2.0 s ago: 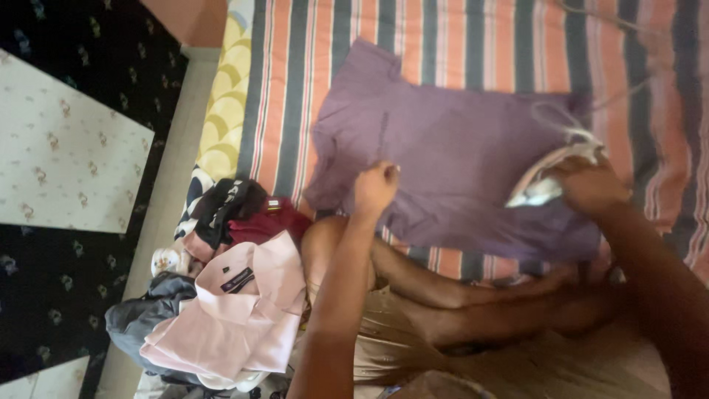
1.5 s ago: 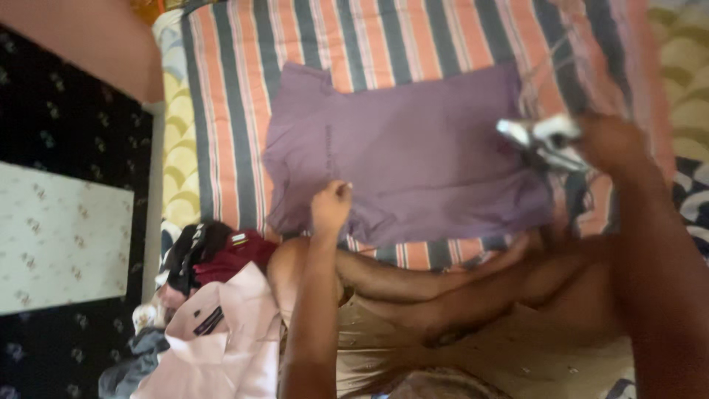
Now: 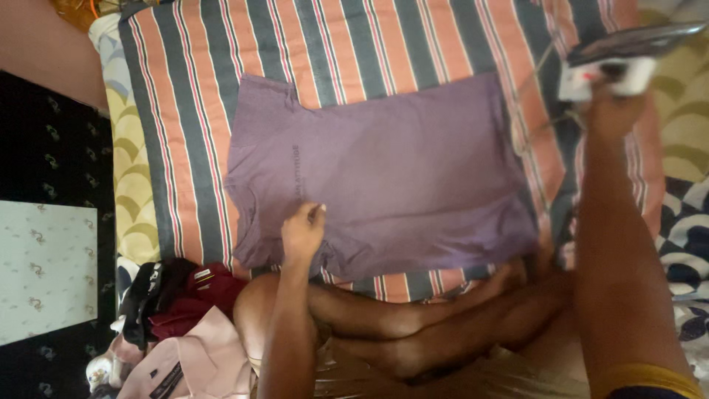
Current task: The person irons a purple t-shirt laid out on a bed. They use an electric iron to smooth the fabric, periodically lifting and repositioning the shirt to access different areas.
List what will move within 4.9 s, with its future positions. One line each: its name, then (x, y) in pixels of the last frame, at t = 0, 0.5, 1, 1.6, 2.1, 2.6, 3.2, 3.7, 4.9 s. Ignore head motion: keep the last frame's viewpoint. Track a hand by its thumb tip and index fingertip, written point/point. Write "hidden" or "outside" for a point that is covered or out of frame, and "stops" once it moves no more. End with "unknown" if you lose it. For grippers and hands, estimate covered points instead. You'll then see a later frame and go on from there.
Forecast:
white electric iron: (615, 64) (607, 73) (613, 64) hidden hidden hidden (573, 72) stops
purple t-shirt: (382, 181) (382, 181) (382, 181) (382, 181) (382, 181) (382, 181) (382, 181) (382, 181) (353, 177)
left hand: (323, 208)/(317, 206) (323, 209)/(317, 207) (321, 206)/(316, 205) (330, 211)/(324, 208) (338, 219)/(332, 213) (329, 228)/(324, 222) (339, 246)/(332, 235) (354, 277)/(342, 258) (335, 225)/(332, 220)
right hand: (596, 82)/(616, 68) (585, 96)/(597, 84) (586, 95)/(620, 75) (678, 176)/(704, 161) outside outside outside outside (380, 239)/(390, 220)

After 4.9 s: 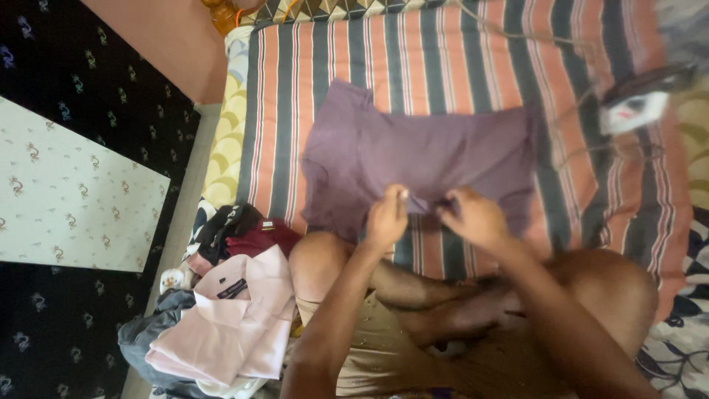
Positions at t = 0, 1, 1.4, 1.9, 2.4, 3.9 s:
purple t-shirt: (421, 164) (451, 184) (418, 222) (435, 197) (428, 152) (420, 130)
left hand: (406, 195)/(403, 191) (291, 180)/(296, 149) (215, 209)/(215, 204) (276, 143)/(272, 140) (353, 91)/(338, 79) (354, 197)/(349, 186)
right hand: (442, 214)/(451, 201) (570, 165)/(572, 137) (616, 162)/(618, 154) (573, 131)/(581, 130) (516, 94)/(527, 93) (535, 155)/(542, 156)

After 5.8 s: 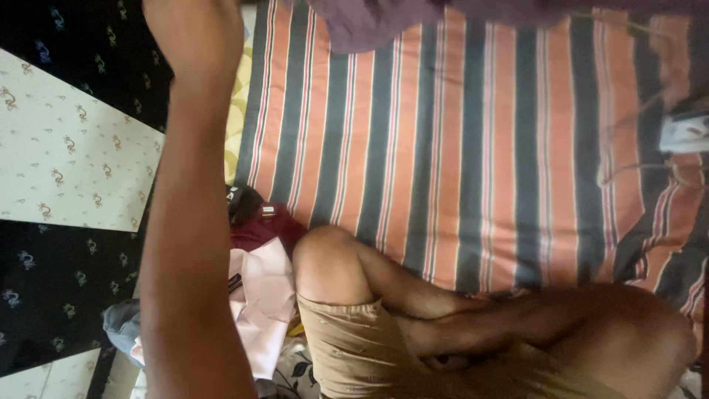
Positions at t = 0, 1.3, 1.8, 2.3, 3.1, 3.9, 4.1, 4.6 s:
purple t-shirt: (443, 11) (445, 139) (450, 133) (422, 151) stops
right hand: (653, 101)/(659, 97) (577, 201)/(580, 193) (573, 192)/(575, 191) outside outside outside outside outside

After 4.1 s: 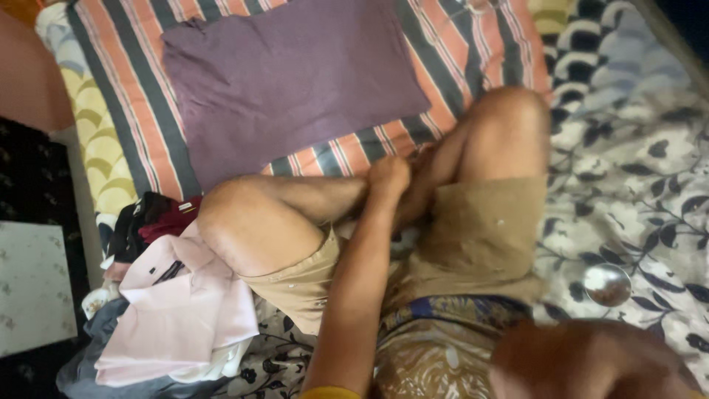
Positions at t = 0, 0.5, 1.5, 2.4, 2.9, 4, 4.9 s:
purple t-shirt: (290, 86) (290, 86) (290, 86) (308, 69) stops
left hand: (403, 164)/(401, 168) (391, 171)/(380, 177) (408, 138)/(398, 145) (431, 102)/(433, 101) (428, 104)/(427, 95) (403, 97)/(402, 96) (333, 93)/(323, 91)
right hand: (525, 281)/(510, 265) (488, 33)/(472, 40) (427, 36)/(428, 35) (420, 67)/(432, 65) outside (445, 31)/(454, 20) (412, 61)/(422, 51)

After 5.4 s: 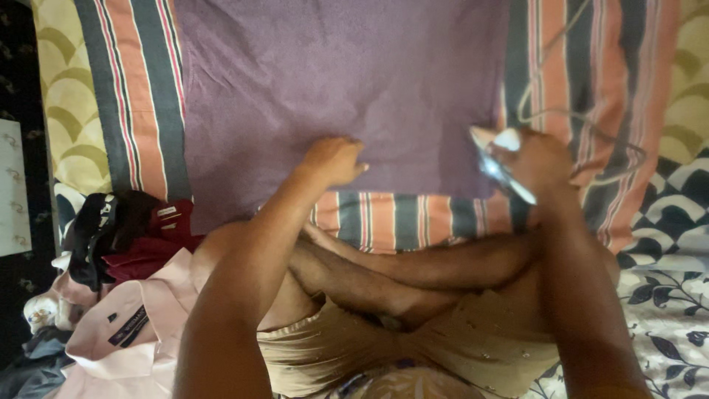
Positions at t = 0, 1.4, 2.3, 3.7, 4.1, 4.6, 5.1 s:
white electric iron: (505, 161) (452, 156) (474, 153) (502, 137) (505, 136) (510, 123) (519, 122)
left hand: (366, 168)/(358, 151) (359, 163)/(347, 154) (354, 155)/(343, 142) stops
right hand: (490, 149)/(513, 144) (442, 164)/(453, 151) (459, 156)/(480, 139) (494, 127)/(515, 113) (506, 125)/(523, 120) (512, 107)/(532, 107) (522, 104)/(541, 111)

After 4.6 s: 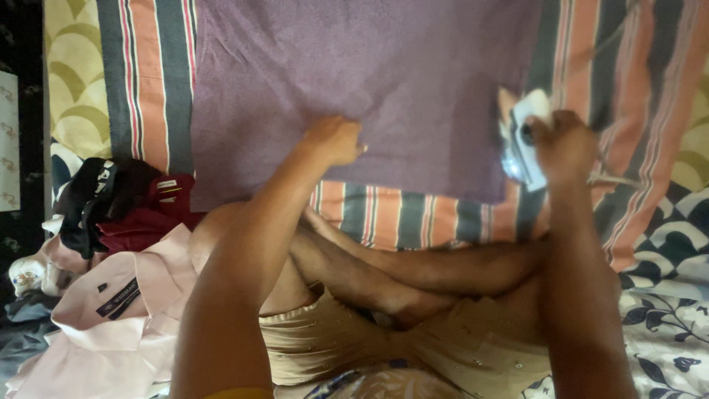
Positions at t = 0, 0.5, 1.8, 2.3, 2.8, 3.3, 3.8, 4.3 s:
white electric iron: (525, 137) (534, 137) (513, 117) (523, 62) (532, 54) (519, 96) (514, 139) (518, 175)
right hand: (531, 121)/(550, 124) (541, 119)/(557, 129) (519, 97)/(536, 106) (537, 46)/(547, 50) (543, 35)/(549, 45) (530, 81)/(537, 90) (516, 123)/(532, 128) (520, 166)/(528, 161)

